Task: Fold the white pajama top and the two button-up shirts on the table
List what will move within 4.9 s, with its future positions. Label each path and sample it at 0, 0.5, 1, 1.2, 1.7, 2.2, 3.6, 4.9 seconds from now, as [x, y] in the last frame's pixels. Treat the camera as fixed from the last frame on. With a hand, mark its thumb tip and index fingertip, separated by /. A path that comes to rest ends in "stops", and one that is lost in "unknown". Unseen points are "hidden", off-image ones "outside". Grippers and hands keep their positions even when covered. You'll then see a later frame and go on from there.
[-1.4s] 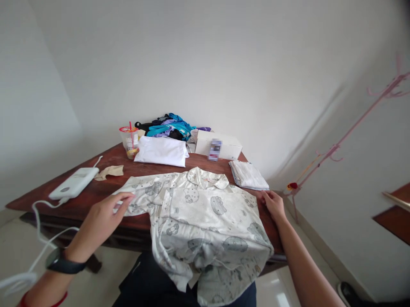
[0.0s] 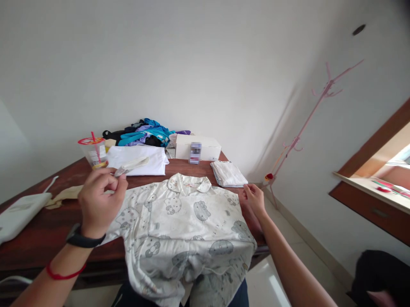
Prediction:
white pajama top with gray cartoon print: [189, 232] [182, 229] [184, 228] [190, 227] [187, 231] [183, 236] [183, 232] [181, 235]
left hand: [121, 178]/[116, 193] [217, 228]/[214, 236] [223, 271]/[227, 244] [199, 240]/[196, 235] [165, 229]/[157, 236] [151, 271]/[163, 252] [180, 179]/[176, 176] [171, 210]/[181, 196]
right hand: [242, 185]/[242, 190] [225, 197]/[213, 205] [229, 194]/[227, 193] [233, 204]/[233, 203] [236, 209]/[239, 202] [237, 207]/[235, 205] [208, 183]/[209, 178] [198, 179]/[198, 173]

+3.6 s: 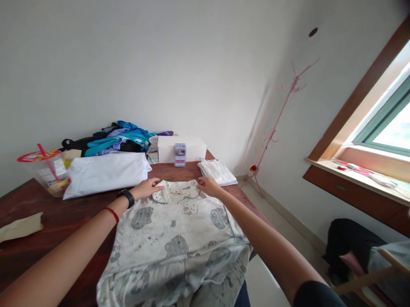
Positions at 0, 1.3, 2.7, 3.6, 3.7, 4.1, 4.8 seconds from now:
white pajama top with gray cartoon print: [177, 243] [170, 234] [169, 252] [158, 260] [157, 262] [157, 258] [160, 259]
left hand: [166, 187]/[162, 184] [158, 227]/[168, 207] outside [185, 272]/[191, 278] [189, 275]/[193, 282] [184, 280]/[181, 261] [180, 276]/[183, 275]
right hand: [197, 186]/[197, 181] [186, 183]/[185, 177] [235, 290]/[221, 284] [201, 287]/[186, 271] [199, 296]/[181, 275] [194, 260]/[190, 262] [188, 265]/[185, 250]

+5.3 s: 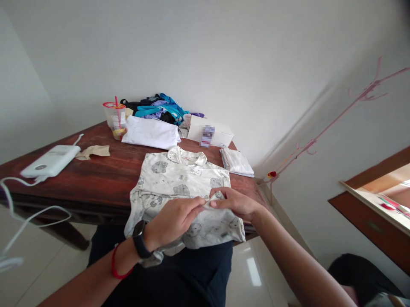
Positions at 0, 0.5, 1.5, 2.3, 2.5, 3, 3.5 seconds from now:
left hand: [204, 207]/[206, 206] [172, 234]/[175, 230] [161, 251]/[164, 245] [136, 242]/[138, 239] [137, 242]/[139, 239] [134, 252]/[136, 252] [131, 245]/[131, 243]
right hand: [211, 204]/[210, 202] [237, 173]/[240, 175] [243, 173]/[245, 175] [188, 217]/[185, 210] [186, 218]/[184, 209] [190, 215]/[192, 216] [191, 213]/[196, 215]

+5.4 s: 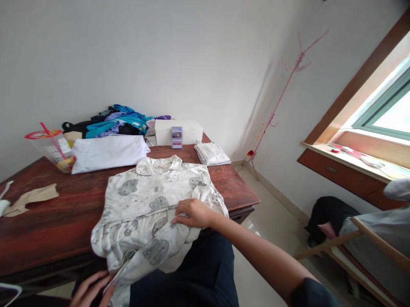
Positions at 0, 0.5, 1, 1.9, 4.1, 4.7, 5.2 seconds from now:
white pajama top with gray cartoon print: [158, 211] [158, 211] [161, 209] [164, 214] [170, 206] [166, 204] [164, 209]
right hand: [173, 224]/[177, 220] [173, 224]/[178, 219] [174, 223]/[178, 219] [179, 230]/[181, 231] [190, 176]/[199, 176] [198, 172]/[202, 171] [200, 199]/[202, 194]

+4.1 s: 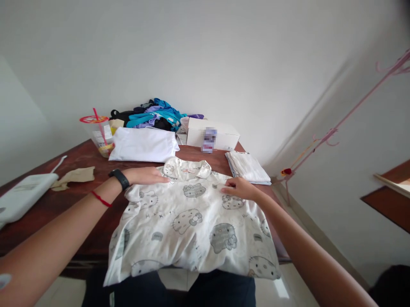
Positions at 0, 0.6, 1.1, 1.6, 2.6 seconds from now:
white pajama top with gray cartoon print: [192, 220] [192, 222] [189, 227] [185, 228] [185, 231]
right hand: [221, 190]/[231, 192] [235, 190]/[239, 189] [233, 226]/[236, 221] [230, 228]/[217, 222] [226, 230]/[207, 213]

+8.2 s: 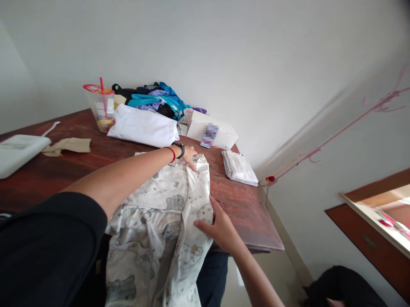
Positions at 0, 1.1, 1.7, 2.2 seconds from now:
white pajama top with gray cartoon print: [163, 225] [188, 191] [190, 190] [195, 186]
right hand: [197, 221]/[207, 195] [227, 175]/[227, 171] [241, 221]/[241, 206] [275, 197]/[270, 193]

